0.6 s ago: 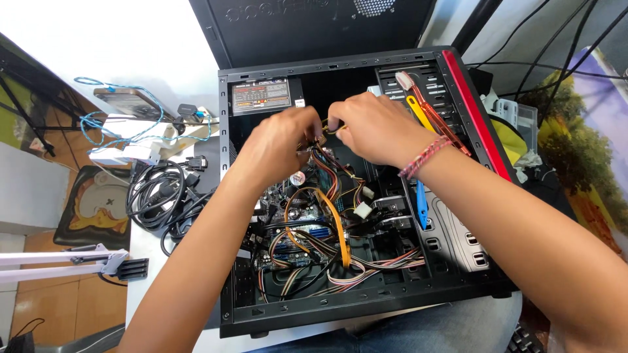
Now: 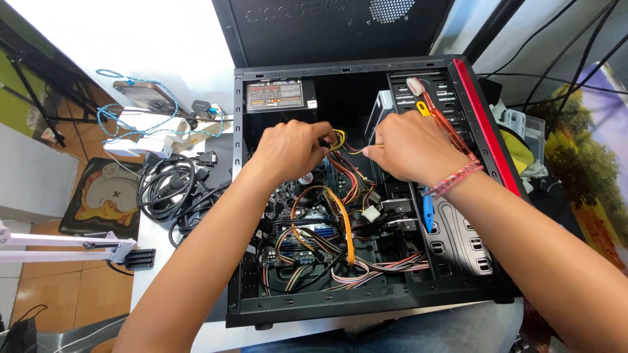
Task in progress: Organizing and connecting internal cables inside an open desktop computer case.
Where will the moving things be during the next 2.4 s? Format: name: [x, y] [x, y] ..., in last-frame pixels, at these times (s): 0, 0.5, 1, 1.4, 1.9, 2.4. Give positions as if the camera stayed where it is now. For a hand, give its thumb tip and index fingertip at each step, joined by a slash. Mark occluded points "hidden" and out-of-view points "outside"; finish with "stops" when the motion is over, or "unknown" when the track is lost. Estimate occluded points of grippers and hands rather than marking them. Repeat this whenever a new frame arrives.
yellow, red and black power cable with black connector: [341, 143] [355, 128] [359, 128] [374, 127] [389, 129] [387, 139]
left hand: [323, 150]/[329, 140] [319, 167]/[316, 159] [359, 149]/[360, 105] [368, 130]/[379, 124] [387, 133]/[386, 128] [388, 143]/[384, 134]
right hand: [366, 154]/[396, 161] [383, 118]/[383, 110] [376, 137]/[369, 119] [389, 130]/[399, 109] [393, 139]/[402, 115] [451, 107]/[450, 103]

